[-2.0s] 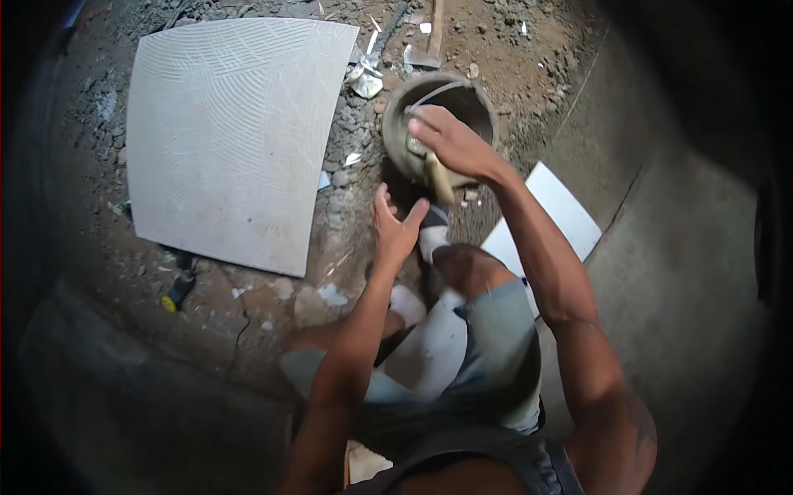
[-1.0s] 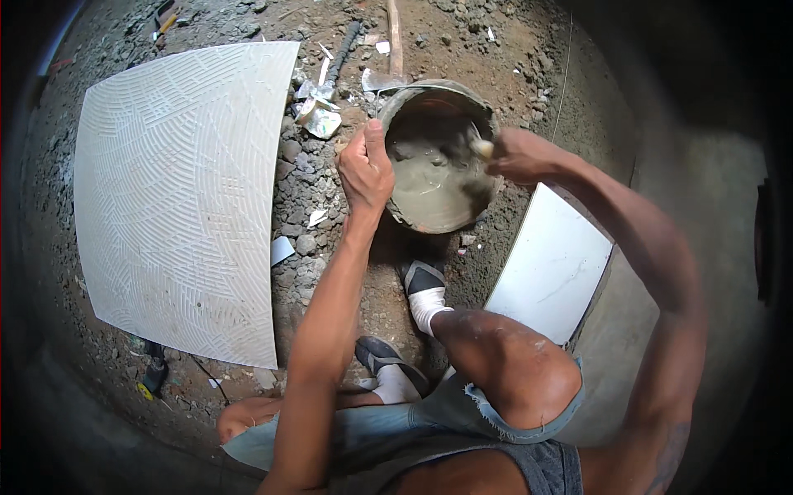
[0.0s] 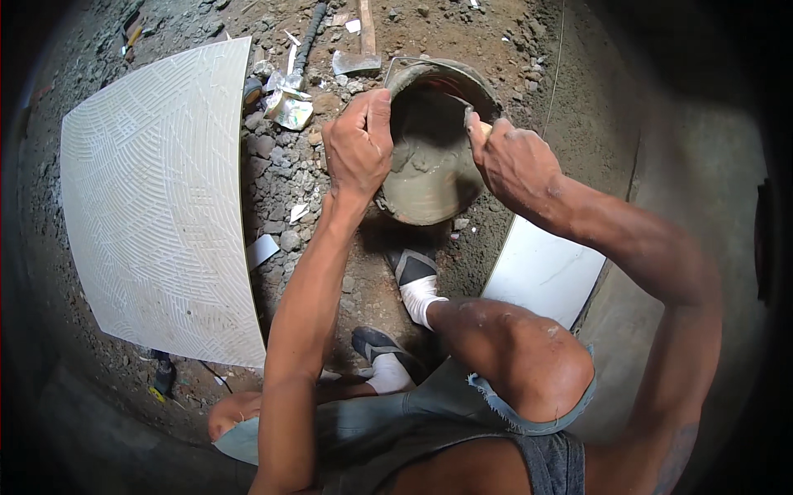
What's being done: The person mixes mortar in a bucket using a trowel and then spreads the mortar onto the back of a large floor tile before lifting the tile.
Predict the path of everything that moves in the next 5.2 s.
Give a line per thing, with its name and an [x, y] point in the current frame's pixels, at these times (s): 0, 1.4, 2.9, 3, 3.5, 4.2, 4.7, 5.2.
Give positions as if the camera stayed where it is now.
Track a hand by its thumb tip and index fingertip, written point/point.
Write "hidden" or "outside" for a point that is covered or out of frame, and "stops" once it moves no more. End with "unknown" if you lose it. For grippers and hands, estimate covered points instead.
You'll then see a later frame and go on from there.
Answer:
mortar bucket with wire handle: [435, 144] [409, 145] [421, 145] [423, 143] [424, 143] stops
wooden-handled trowel: [471, 118] [436, 159] [423, 177] [430, 153] [419, 172] [435, 169] [432, 159] [458, 123]
left hand: [387, 90]/[384, 93] [335, 111]/[337, 120] [356, 99]/[354, 106] [357, 101]/[354, 105] [353, 95]/[351, 99] [359, 99]/[360, 107] [361, 97]/[361, 104] [375, 101]/[372, 103]
right hand: [491, 142]/[479, 105] [475, 199]/[465, 175] [450, 194]/[445, 175] [453, 174]/[449, 156] [452, 192]/[441, 161] [462, 199]/[447, 170] [450, 190]/[441, 160] [476, 148]/[482, 148]

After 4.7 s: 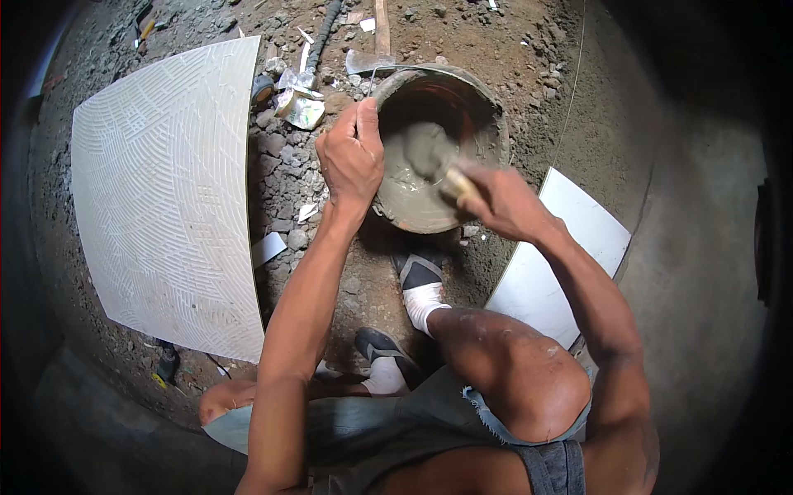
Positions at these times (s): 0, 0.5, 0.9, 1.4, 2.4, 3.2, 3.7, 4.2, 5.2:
wooden-handled trowel: [442, 166] [470, 130] [451, 179] [450, 166] [444, 176] [439, 189] [452, 166] [444, 166] [438, 185]
right hand: [460, 199]/[452, 167] [488, 157]/[495, 157] [481, 194]/[470, 184] [481, 169]/[455, 172] [475, 196]/[459, 164] [461, 205]/[446, 174] [480, 198]/[469, 173] [480, 180]/[457, 175] [467, 200]/[448, 173]

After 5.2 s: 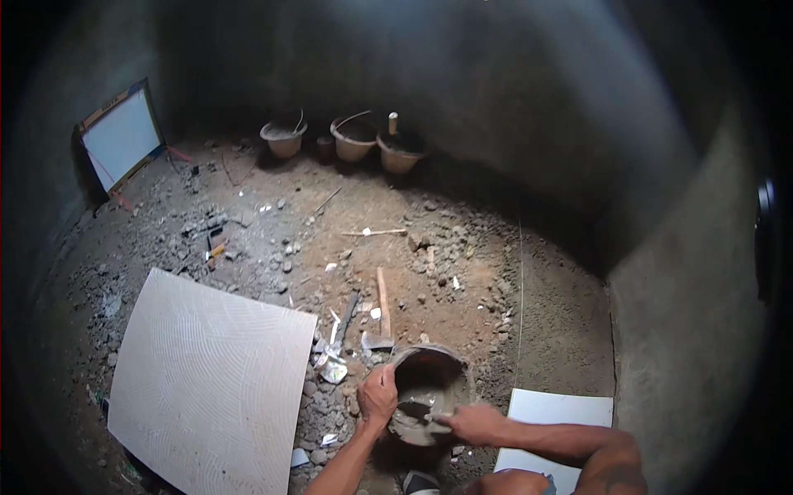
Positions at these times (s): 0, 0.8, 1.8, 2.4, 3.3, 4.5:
wooden-handled trowel: [429, 418] [441, 397] [425, 405] [422, 402] [419, 411] [447, 380]
left hand: [389, 363]/[389, 367] [393, 370]/[393, 374] [378, 374]/[377, 382] [379, 370]/[379, 374] [377, 369]/[376, 377] [394, 370]/[391, 374]
right hand: [450, 423]/[435, 409] [458, 405]/[457, 403] [436, 424]/[431, 410] [441, 415]/[428, 402] [433, 428]/[421, 411] [464, 389]/[452, 378]

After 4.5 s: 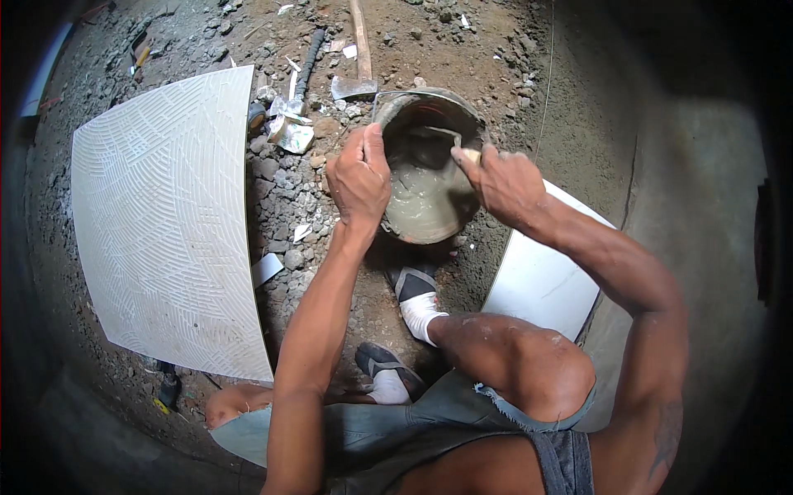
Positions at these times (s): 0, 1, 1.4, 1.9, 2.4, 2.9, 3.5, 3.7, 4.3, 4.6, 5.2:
mortar bucket with wire handle: [428, 165] [417, 166] [412, 165] [423, 161] [418, 162] [413, 159] [128, 278] [109, 296] [101, 295] [84, 299] [64, 300]
wooden-handled trowel: [452, 142] [437, 186] [408, 192] [451, 162] [416, 189] [452, 154] [194, 297] [144, 322] [112, 272] [66, 250] [124, 261]
left hand: [374, 123]/[372, 130] [356, 126]/[356, 143] [349, 124]/[345, 144] [364, 119]/[360, 134] [375, 135]/[366, 120] [372, 146]/[373, 128] [63, 299]/[55, 264] [72, 333]/[61, 304] [80, 331]/[71, 317] [69, 337]/[52, 324] [63, 340]/[38, 325]
right hand: [476, 161]/[460, 141] [471, 207]/[453, 189] [431, 211]/[416, 200] [472, 189]/[463, 171] [459, 218]/[439, 193] [509, 174]/[484, 148] [223, 297]/[198, 260] [159, 316]/[152, 299] [119, 243]/[113, 252] [75, 228]/[65, 237] [160, 231]/[132, 244]

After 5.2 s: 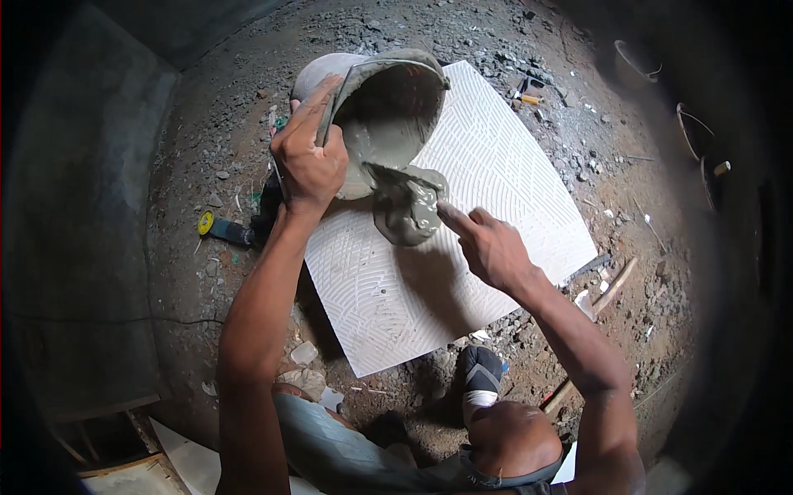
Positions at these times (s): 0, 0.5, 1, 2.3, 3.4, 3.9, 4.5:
mortar bucket with wire handle: [372, 121] [368, 112] [381, 92] [229, 242] [258, 333] [258, 340] [258, 340]
wooden-handled trowel: [419, 192] [415, 106] [406, 154] [421, 220] [453, 195] [424, 135] [420, 283]
left hand: [325, 122]/[338, 76] [335, 127]/[359, 81] [353, 122]/[385, 83] [189, 278]/[178, 262] [248, 371]/[228, 355] [351, 318]/[346, 324] [347, 318]/[351, 326]
right hand: [467, 231]/[443, 201] [447, 145]/[434, 111] [446, 199]/[430, 161] [464, 245]/[466, 228] [513, 197]/[513, 201] [443, 129]/[462, 143] [465, 263]/[460, 245]

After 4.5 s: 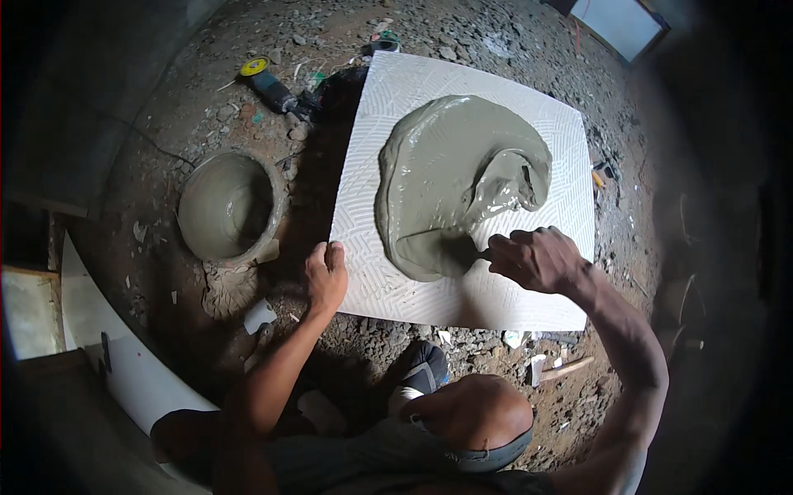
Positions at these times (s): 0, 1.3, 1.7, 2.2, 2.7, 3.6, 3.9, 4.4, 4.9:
wooden-handled trowel: [449, 250] [429, 82] [420, 69] [413, 189] [386, 314] [437, 84] [451, 75] [437, 147] [469, 266]
left hand: [339, 240]/[333, 250] [347, 246]/[335, 245] [348, 254]/[330, 249] [327, 234]/[337, 245] [296, 228]/[345, 238] [306, 252]/[331, 260] [311, 253]/[334, 261] [298, 253]/[322, 257] [302, 235]/[332, 241]
right hand: [504, 259]/[508, 240] [466, 85]/[473, 91] [456, 66]/[463, 72] [457, 195]/[454, 175] [456, 335]/[452, 312] [475, 85]/[473, 85] [481, 71]/[482, 75] [480, 142]/[485, 144] [498, 316]/[504, 301]

